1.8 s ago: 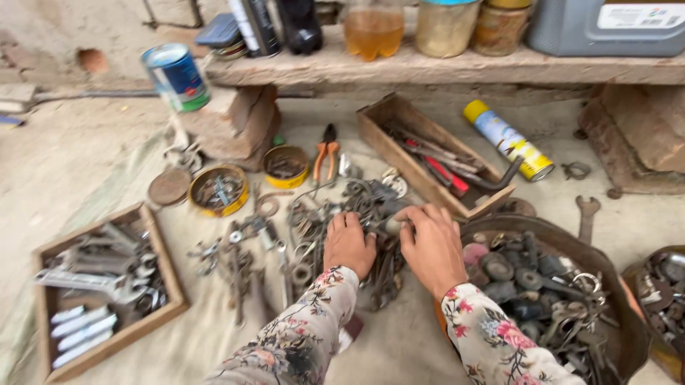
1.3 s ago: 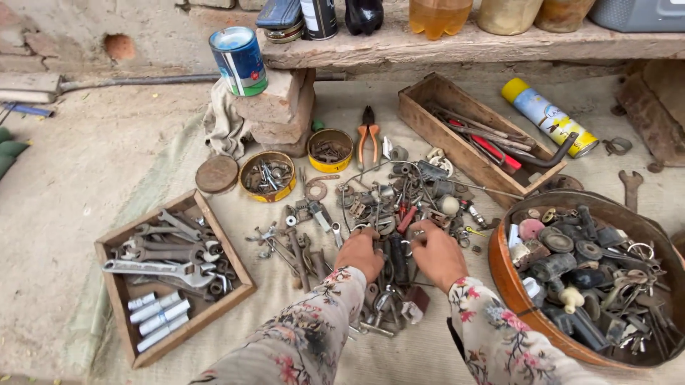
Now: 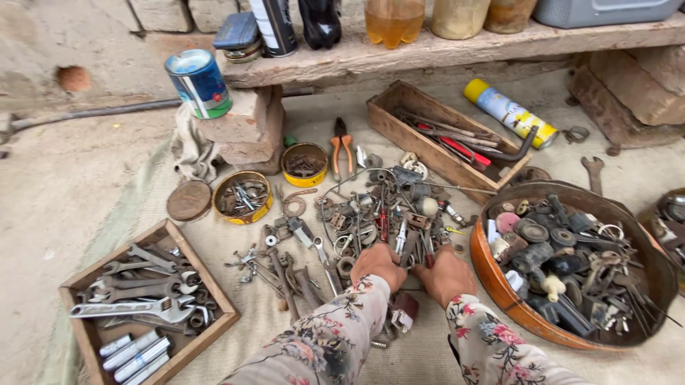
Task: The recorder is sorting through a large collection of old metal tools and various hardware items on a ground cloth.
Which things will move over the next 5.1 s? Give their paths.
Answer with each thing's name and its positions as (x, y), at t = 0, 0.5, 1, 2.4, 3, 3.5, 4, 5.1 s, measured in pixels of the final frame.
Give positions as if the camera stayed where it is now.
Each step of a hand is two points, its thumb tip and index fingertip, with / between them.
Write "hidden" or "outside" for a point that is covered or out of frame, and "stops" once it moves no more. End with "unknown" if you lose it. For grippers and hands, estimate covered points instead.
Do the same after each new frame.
bunch of steel spanners: hidden (434, 274) (445, 246) (428, 248) (428, 222) (422, 228) (407, 226) (269, 269)
left hand: (399, 270)/(392, 259) (394, 264)/(390, 268) (379, 256)/(375, 258) (394, 248)/(389, 234) (409, 233)/(411, 231) (384, 223)/(370, 230) (396, 202)/(408, 213) (255, 232)/(264, 237)
right hand: (413, 268)/(438, 262) (424, 261)/(425, 265) (445, 240)/(443, 239) (422, 264)/(424, 271) (421, 237)/(419, 242) (416, 241)/(417, 246) (409, 239)/(410, 239) (292, 260)/(297, 270)

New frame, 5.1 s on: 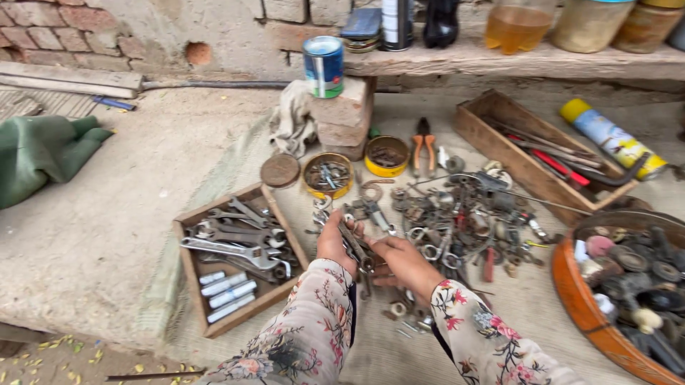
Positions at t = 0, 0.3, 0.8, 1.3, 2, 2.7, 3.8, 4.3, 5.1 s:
bunch of steel spanners: (354, 244) (283, 238) (249, 214) (230, 210) (236, 220) (231, 233) stops
silver scissors: (442, 246) (442, 246) (442, 246) (442, 246) (442, 246) (442, 246) (497, 263) (531, 262) (462, 247)
left hand: (336, 212)/(343, 218) (273, 221)/(275, 219) (238, 213)/(211, 230) (256, 223)/(233, 216) (253, 238)/(256, 222) (358, 234)/(361, 222) (445, 246)/(414, 245) (423, 227)/(413, 233) (430, 242)/(412, 238)
right hand: (373, 241)/(372, 253) (302, 233)/(300, 234) (265, 243)/(265, 233) (281, 252)/(272, 236) (286, 253)/(283, 242) (392, 228)/(386, 222) (505, 257)/(499, 259) (519, 245)/(516, 251) (449, 257)/(446, 255)

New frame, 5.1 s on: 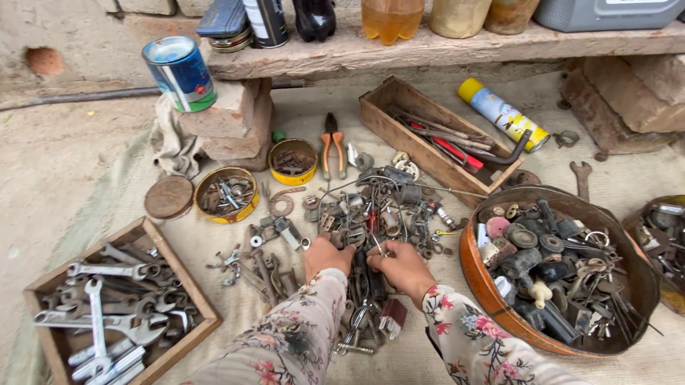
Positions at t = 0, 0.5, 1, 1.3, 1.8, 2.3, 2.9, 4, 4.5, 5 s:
silver scissors: (381, 251) (399, 235) (412, 267) (415, 279) (460, 234) hidden hidden hidden hidden hidden
bunch of dark slim metal tools: (338, 240) (351, 235) (348, 215) (372, 240) (419, 230) (446, 128) (427, 144) hidden hidden hidden
left hand: (353, 247)/(335, 244) (360, 240)/(347, 236) (355, 190)/(359, 192) (375, 216)/(375, 214) (409, 201)/(413, 194) (437, 113)/(441, 119) (434, 150)/(419, 146) (308, 283)/(280, 281) (294, 288)/(280, 282) (296, 293)/(276, 287)
right hand: (372, 260)/(370, 258) (388, 246)/(385, 249) (392, 250)/(393, 257) (397, 260)/(397, 265) (456, 208)/(450, 216) (457, 130)/(457, 110) (468, 160)/(464, 145) (334, 288)/(336, 283) (326, 298)/(345, 281) (330, 289)/(348, 283)

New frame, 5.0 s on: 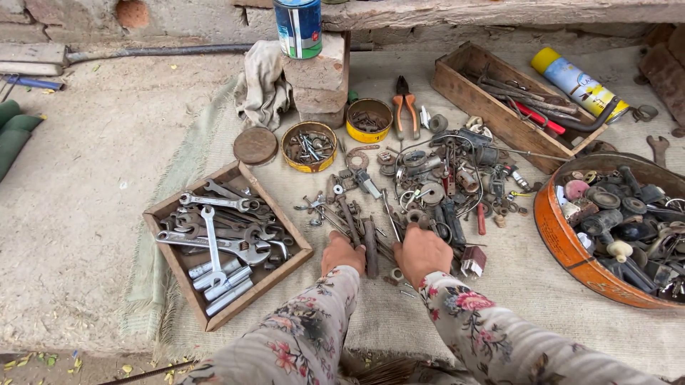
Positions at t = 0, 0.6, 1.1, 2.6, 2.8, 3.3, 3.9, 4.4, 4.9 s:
long silver combination wrench: (392, 218) (391, 221) (424, 197) (336, 172) (268, 181) (204, 213) (212, 210) stops
long rusty bolt and chisel bunch: (349, 221) (335, 226) (346, 224) (261, 181) (205, 194) (167, 227) (170, 254) (180, 242) (274, 213)
left hand: (362, 248)/(341, 243) (346, 244)/(338, 242) (372, 233)/(336, 237) (281, 182)/(286, 193) (230, 198)/(235, 203) (213, 230)/(192, 241) (199, 246)/(197, 263) (199, 235)/(185, 249) (294, 209)/(292, 222)
right hand: (396, 244)/(413, 240) (393, 240)/(398, 248) (421, 223)/(414, 225) (351, 200)/(346, 206) (297, 198)/(286, 197) (256, 220)/(242, 209) (315, 215)/(304, 211) (366, 237)/(376, 234) (369, 239)/(374, 240)

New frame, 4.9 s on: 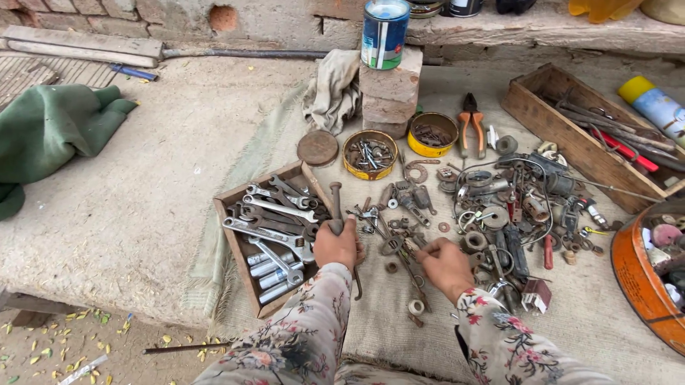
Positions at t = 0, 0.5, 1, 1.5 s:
long rusty bolt and chisel bunch: (337, 217) (353, 225) (350, 229) (372, 214)
thin rusty metal rod: (409, 267) (403, 249) (410, 254) (405, 237)
left hand: (352, 216)/(348, 228) (366, 228)/(362, 236) (360, 234)/(360, 236) (382, 217)/(378, 220)
right hand: (421, 256)/(425, 257) (409, 263)/(418, 254) (411, 244)/(403, 249) (409, 235)/(403, 242)

